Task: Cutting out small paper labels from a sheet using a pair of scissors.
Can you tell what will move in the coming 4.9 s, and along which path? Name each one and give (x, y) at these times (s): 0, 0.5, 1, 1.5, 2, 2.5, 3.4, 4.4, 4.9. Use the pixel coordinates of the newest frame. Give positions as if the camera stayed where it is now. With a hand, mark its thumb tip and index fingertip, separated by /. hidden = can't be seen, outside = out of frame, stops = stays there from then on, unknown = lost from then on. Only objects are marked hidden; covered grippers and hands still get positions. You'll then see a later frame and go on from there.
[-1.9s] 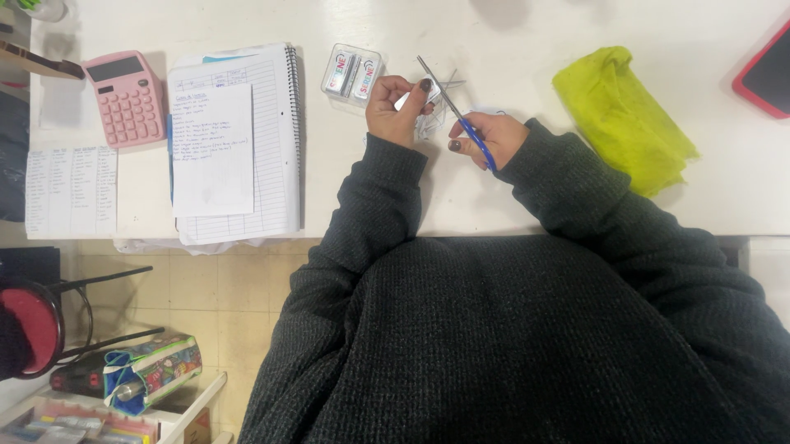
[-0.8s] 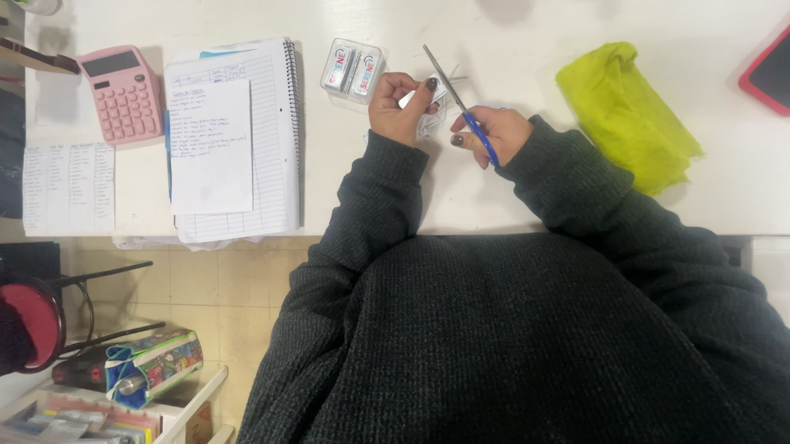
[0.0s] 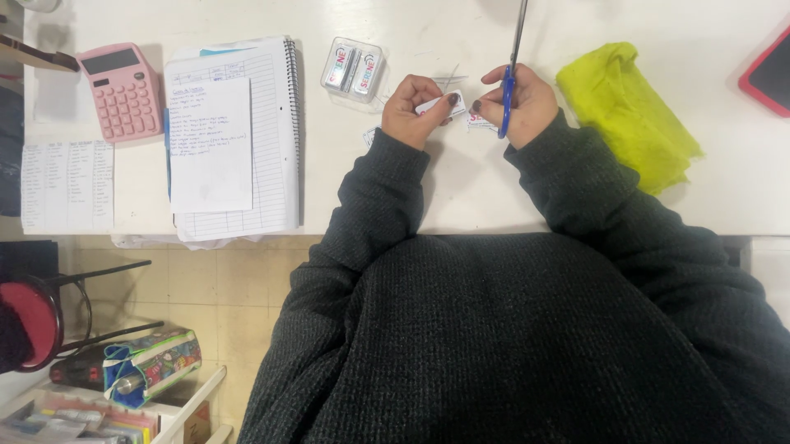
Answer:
blue-handled scissors: (511, 74) (512, 74) (468, 111) (468, 111) (467, 111) (465, 111) (466, 111) (472, 114) (484, 106)
white SERENE paper label: (441, 106) (448, 101) (422, 88) (422, 88) (416, 85) (417, 85) (419, 89) (421, 92) (426, 94)
left hand: (452, 101)/(438, 96) (460, 112)/(458, 92) (435, 88)/(434, 88) (436, 90)/(433, 86) (431, 88)/(428, 77) (431, 89)/(429, 82) (431, 92)/(429, 81) (435, 93)/(434, 84) (439, 95)/(439, 87)
right hand: (484, 110)/(487, 82) (480, 114)/(486, 85) (456, 139)/(454, 126) (464, 142)/(456, 126) (463, 143)/(455, 123) (462, 144)/(455, 125) (464, 142)/(457, 128) (471, 146)/(464, 130) (479, 139)/(477, 120)

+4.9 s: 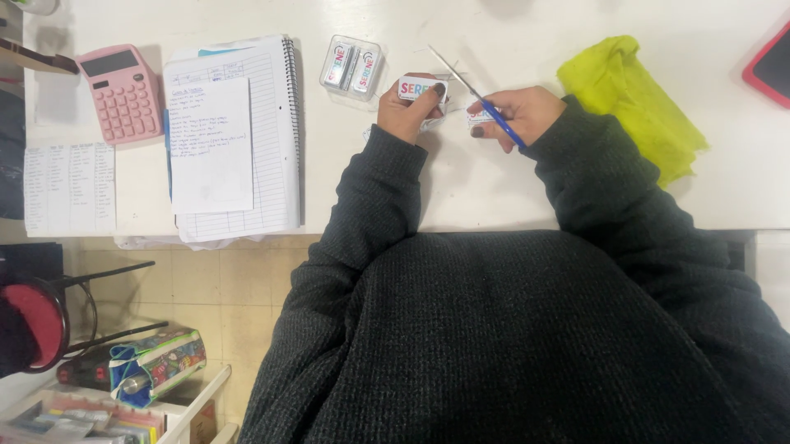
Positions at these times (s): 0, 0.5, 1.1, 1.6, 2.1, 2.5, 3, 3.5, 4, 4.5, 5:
blue-handled scissors: (483, 102) (510, 67) (517, 69) (472, 91) (489, 79) (490, 83) (439, 88) (414, 94) (426, 94) (432, 101) (461, 80)
white SERENE paper label: (423, 90) (454, 101) (490, 106) (478, 104) (492, 102) (498, 102) (506, 101) stops
left hand: (437, 91)/(437, 83) (453, 99)/(461, 110) (464, 120)/(459, 121) (452, 112)/(448, 111) (432, 95)/(431, 96) (387, 116)/(386, 105) (396, 140)/(388, 117) (387, 132)/(373, 105) (404, 146)/(399, 122) (400, 140)/(398, 122) (391, 129)/(386, 101)
right hand: (477, 136)/(476, 117) (480, 108)/(484, 74) (513, 110)/(513, 79) (479, 119)/(480, 85) (500, 114)/(499, 76) (480, 122)/(484, 85) (429, 125)/(432, 89) (412, 129)/(404, 87) (424, 129)/(423, 93) (430, 129)/(425, 99) (435, 130)/(432, 96)

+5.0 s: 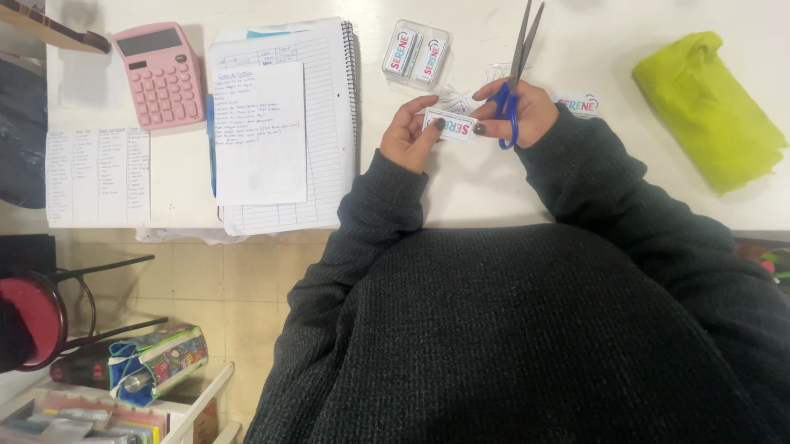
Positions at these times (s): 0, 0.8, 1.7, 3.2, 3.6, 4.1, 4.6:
blue-handled scissors: (513, 84) (510, 81) (491, 95) (484, 119) stops
white SERENE paper label: (449, 126) (434, 106) (444, 112) (430, 80) (441, 83) stops
white SERENE paper label: (454, 104) (456, 124) hidden (457, 108) hidden hidden hidden
left hand: (437, 128)/(434, 100) (418, 123)/(412, 103) (430, 118)/(425, 105) (440, 100)/(430, 85) (447, 100)/(436, 83) stops
right hand: (483, 132)/(480, 98) (492, 120)/(491, 87) (478, 122)/(484, 99) (471, 160)/(470, 121) stops

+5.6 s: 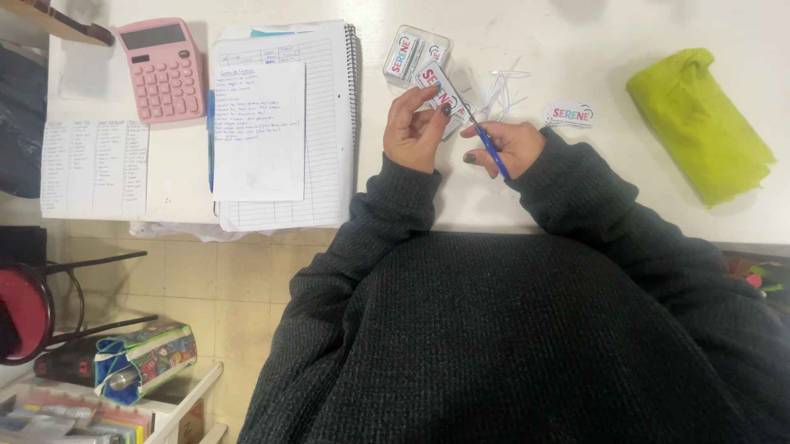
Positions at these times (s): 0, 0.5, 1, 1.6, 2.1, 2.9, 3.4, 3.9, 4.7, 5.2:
white SERENE paper label: (437, 90) (438, 106) (447, 111) (446, 109) (457, 118) (444, 118) (443, 119) (434, 114) (429, 113) (428, 112)
left hand: (446, 107)/(434, 88) (428, 100)/(437, 110) (438, 106)/(447, 114) (437, 107)/(446, 116) (454, 110)/(460, 123) (438, 110)/(448, 104) (439, 109)/(447, 102) (436, 107)/(431, 96) stops

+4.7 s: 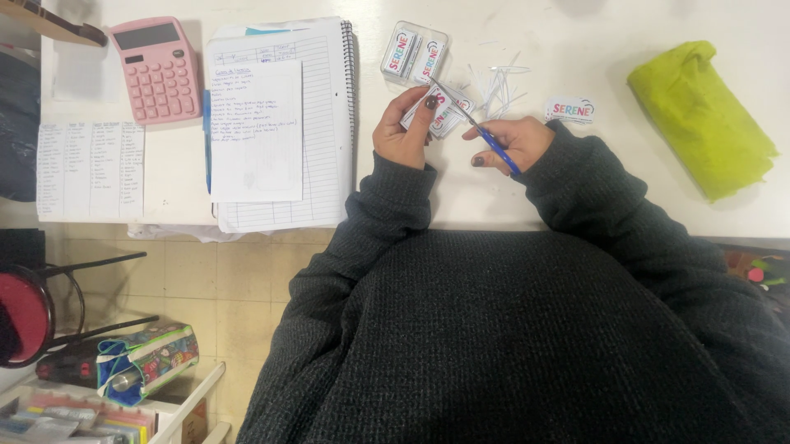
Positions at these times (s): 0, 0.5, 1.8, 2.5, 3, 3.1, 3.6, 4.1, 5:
blue-handled scissors: (478, 127) (476, 128) (484, 125) (495, 138) (491, 141) (491, 143) (491, 146) (491, 146) (490, 152)
white SERENE paper label: (425, 109) (423, 108) (433, 99) (458, 118) (452, 121) (454, 124) (453, 127) (452, 127) (446, 112)
left hand: (431, 102)/(425, 92) (431, 99)/(425, 90) (436, 104)/(440, 104) (464, 120)/(467, 132) (461, 117)/(461, 126) (466, 120)/(466, 132) (467, 121)/(469, 131) (464, 122)/(465, 128) (452, 113)/(451, 121)
right hand: (474, 159)/(467, 135) (474, 161)/(467, 136) (473, 157)/(471, 134) (481, 165)/(481, 148) (479, 171)/(479, 151) (480, 175)/(479, 153) (481, 175)/(479, 156) (481, 174)/(480, 155) (484, 182)/(481, 162)

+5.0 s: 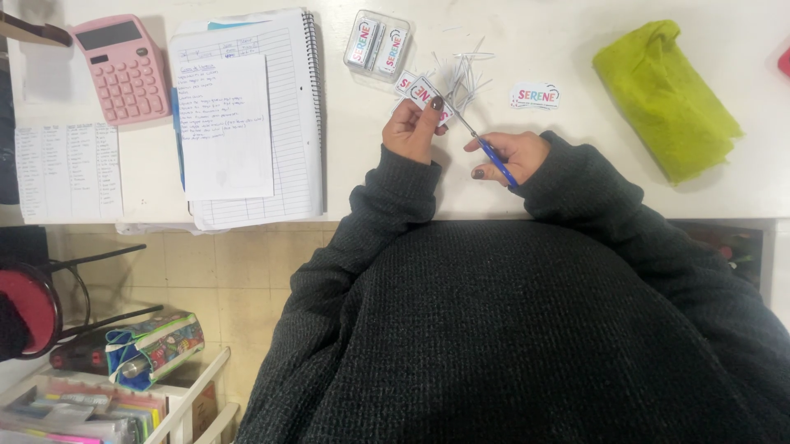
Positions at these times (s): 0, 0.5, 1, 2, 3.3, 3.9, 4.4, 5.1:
white SERENE paper label: (431, 100) (433, 100) (437, 108) (433, 99) (433, 95) (430, 101) (440, 106) (453, 115)
left hand: (437, 102)/(437, 109) (444, 107)/(445, 110) (452, 113)/(455, 118) (446, 108)/(448, 112) (444, 104)/(447, 115) (429, 99)/(437, 108) (440, 104)/(446, 118) (442, 104)/(451, 121)

